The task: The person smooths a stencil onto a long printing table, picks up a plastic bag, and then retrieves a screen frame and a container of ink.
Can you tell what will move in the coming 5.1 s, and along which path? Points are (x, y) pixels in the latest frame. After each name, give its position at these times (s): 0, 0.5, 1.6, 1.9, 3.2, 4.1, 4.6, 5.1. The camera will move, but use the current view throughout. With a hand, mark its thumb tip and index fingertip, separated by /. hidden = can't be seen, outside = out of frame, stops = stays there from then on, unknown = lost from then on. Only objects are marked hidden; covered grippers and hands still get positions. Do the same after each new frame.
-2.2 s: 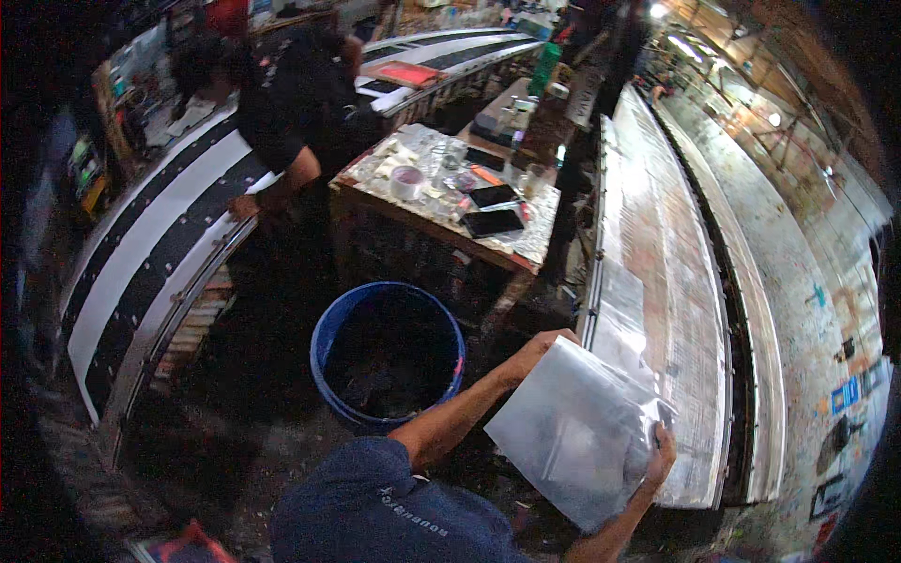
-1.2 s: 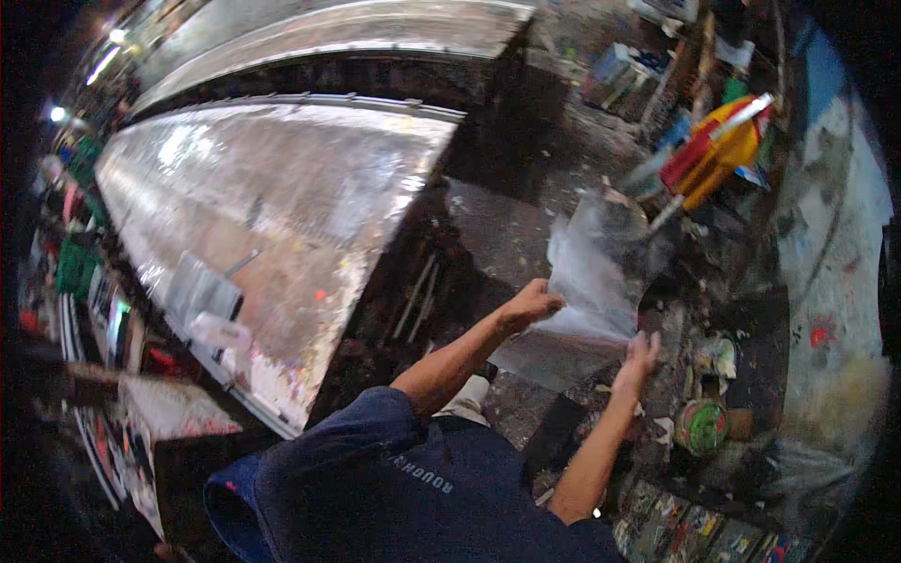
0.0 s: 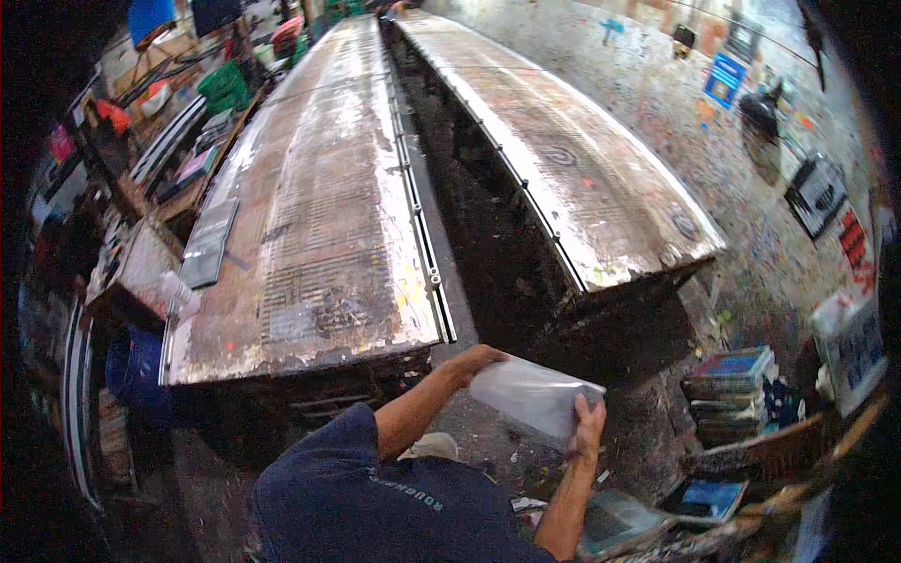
stack of clear plastic bags: (535, 398) (517, 269) (439, 114) (437, 89) (412, 53) (397, 38) (399, 34) (394, 27)
left hand: (503, 357)/(508, 366) (487, 247)/(485, 243) (417, 107)/(407, 110) (418, 81)/(416, 83) (401, 47)/(400, 48) (388, 32)/(387, 36) (389, 30)/(389, 32) (386, 23)/(386, 25)
right hand: (576, 397)/(584, 384) (555, 247)/(556, 248) (457, 98)/(456, 101) (455, 75)/(455, 79) (423, 46)/(423, 49) (406, 34)/(405, 35) (410, 29)/(406, 32) (405, 23)/(401, 25)

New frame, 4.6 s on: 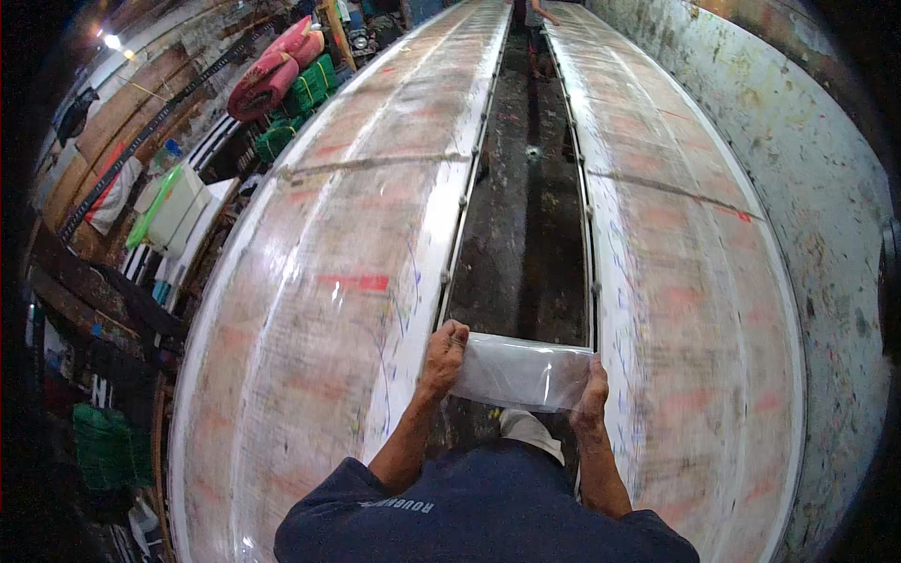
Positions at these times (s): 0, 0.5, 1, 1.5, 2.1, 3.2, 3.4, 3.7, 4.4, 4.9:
stack of clear plastic bags: (521, 373) (524, 189) (652, 130) (651, 189) (627, 180) stops
single clear plastic bag: hidden hidden hidden hidden hidden (649, 147) (643, 126) (637, 82) (624, 60) (613, 82)
left hand: (463, 326)/(464, 342) (481, 150)/(481, 164) (639, 77)/(637, 79) (628, 159)/(635, 157) (608, 148)/(616, 150) (620, 140)/(625, 144) (637, 124)/(640, 129) (656, 74)/(658, 79) (634, 44)/(634, 47) (608, 74)/(605, 76)
right hand: (599, 356)/(573, 357) (585, 178)/(565, 182) (682, 133)/(693, 142) (635, 192)/(638, 202) (592, 179)/(593, 195) (598, 173)/(600, 185) (607, 160)/(605, 164) (645, 82)/(652, 88) (651, 59)/(652, 61) (616, 91)/(614, 92)

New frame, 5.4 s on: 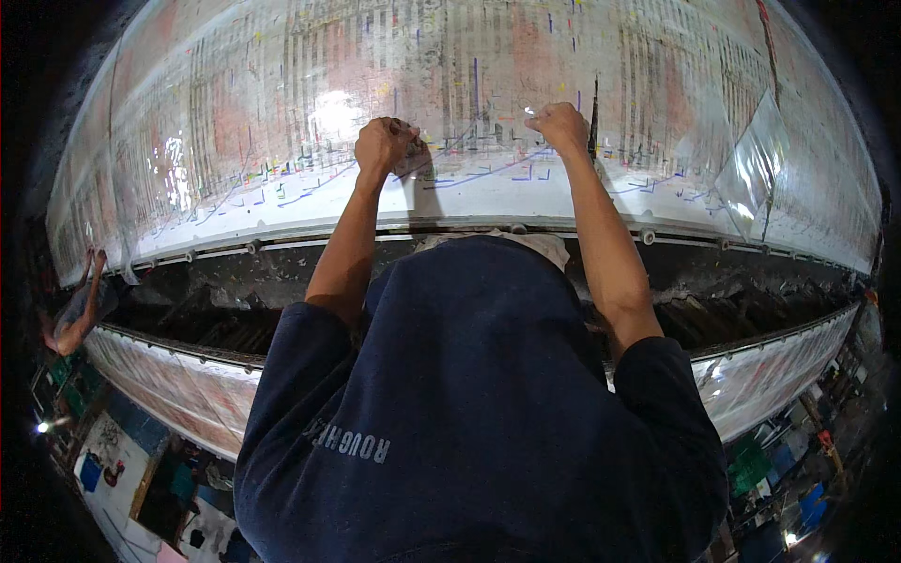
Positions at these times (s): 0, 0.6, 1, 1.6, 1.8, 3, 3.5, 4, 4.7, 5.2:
single clear plastic bag: hidden hidden hidden hidden hidden (723, 136) (697, 159) (691, 144) (701, 145) (692, 138)
left hand: (415, 131)/(400, 135) (413, 133)/(396, 138) (414, 134)/(398, 137) (462, 127)/(462, 101) (491, 94)/(483, 59) (702, 80)/(705, 81) (695, 143)/(687, 109) (657, 150)/(658, 129) (677, 153)/(667, 140) (673, 173)/(660, 160)
right hand: (527, 128)/(538, 122) (523, 126)/(537, 126) (525, 128)/(538, 125) (524, 126)/(540, 123) (525, 129)/(537, 117) (740, 178)/(742, 168) (710, 182)/(712, 181) (695, 190)/(718, 198) (701, 187)/(714, 191) (685, 168)/(684, 166)

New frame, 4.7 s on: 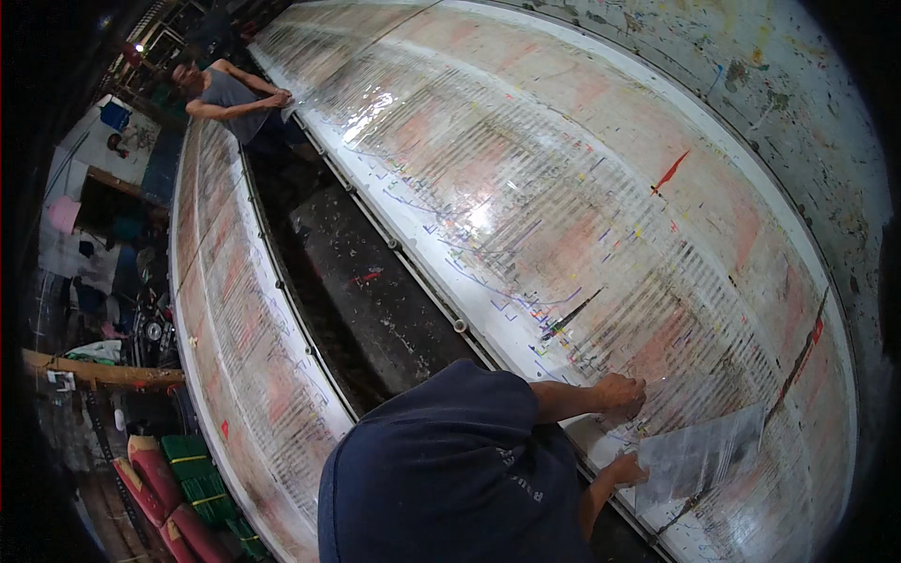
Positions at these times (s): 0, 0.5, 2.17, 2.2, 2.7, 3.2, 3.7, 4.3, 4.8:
single clear plastic bag: (662, 415) (657, 401) (583, 315) (592, 325) (627, 285) (596, 313) stops
left hand: (632, 401)/(632, 387) (616, 415)/(615, 399) (578, 282)/(580, 287) (590, 281)/(591, 285) (624, 229)/(618, 233) (544, 299)/(537, 292) stops
right hand: (637, 454)/(647, 466) (630, 419)/(633, 422) (620, 441)/(604, 442) (620, 421)/(593, 417) (650, 329)/(651, 325) (599, 371)/(604, 376) stops

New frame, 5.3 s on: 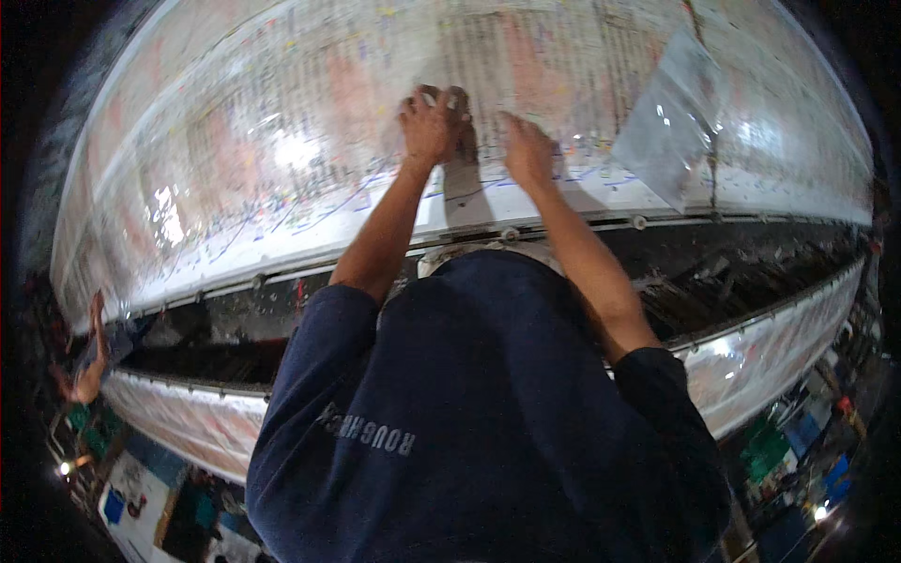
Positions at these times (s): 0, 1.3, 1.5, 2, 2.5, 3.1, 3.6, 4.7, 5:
stack of clear plastic bags: (672, 120) (676, 108) (673, 111) (677, 104) (790, 136) (757, 151) stops
single clear plastic bag: hidden hidden hidden hidden hidden (749, 138) (676, 103) (577, 116) (573, 108)
left hand: (460, 123)/(449, 92) (631, 121)/(616, 113) (617, 131)/(599, 127) (618, 127)/(604, 118) (784, 167)/(787, 149) (730, 150)/(726, 139) (658, 79)/(649, 64) (518, 137)/(505, 138) (526, 140)/(512, 138)
right hand: (507, 143)/(506, 115) (682, 138)/(684, 138) (671, 160)/(677, 159) (668, 167)/(663, 167) (801, 174)/(799, 162) (748, 198)/(746, 198) (688, 130)/(679, 128) (617, 164)/(623, 161) (618, 162)/(625, 160)

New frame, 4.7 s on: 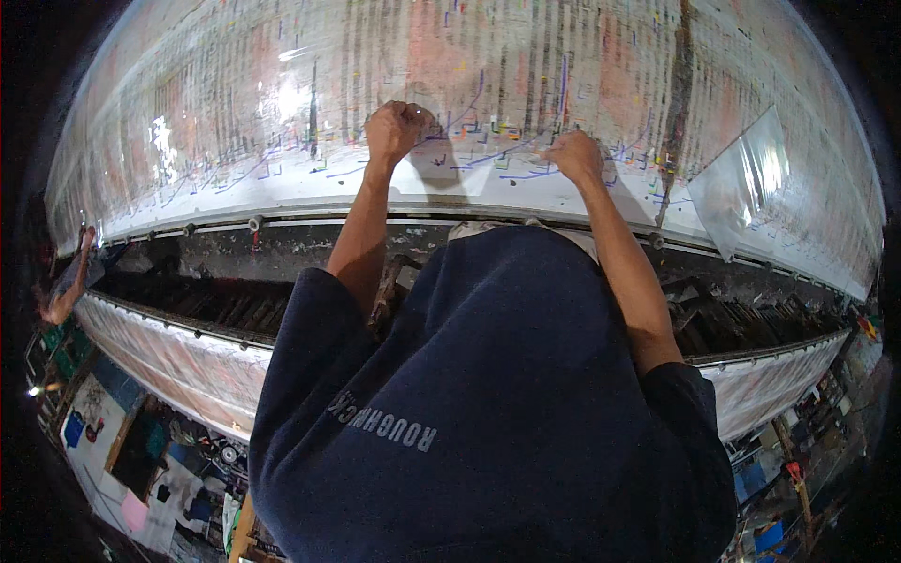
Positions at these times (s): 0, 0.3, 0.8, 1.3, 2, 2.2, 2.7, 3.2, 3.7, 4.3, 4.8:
single clear plastic bag: (500, 99) (495, 89) (494, 88) (509, 78) hidden hidden hidden hidden hidden hidden hidden
single clear plastic bag: hidden hidden hidden hidden hidden hidden (732, 179) (757, 174) (863, 194) (596, 99) (594, 95)
left hand: (423, 116)/(411, 117) (428, 120)/(417, 117) (429, 121)/(415, 115) (506, 99)/(494, 54) (678, 173)/(676, 149) (687, 172)/(683, 152) (724, 158)/(716, 155) (709, 161)/(704, 176) (778, 108)/(803, 157) (540, 120)/(529, 119) (536, 129)/(525, 127)
right hand: (544, 157)/(555, 155) (546, 155)/(557, 154) (545, 156)/(555, 154) (542, 154)/(552, 149) (712, 220)/(723, 228) (710, 217)/(721, 220) (722, 220)/(731, 223) (779, 200)/(778, 200) unknown

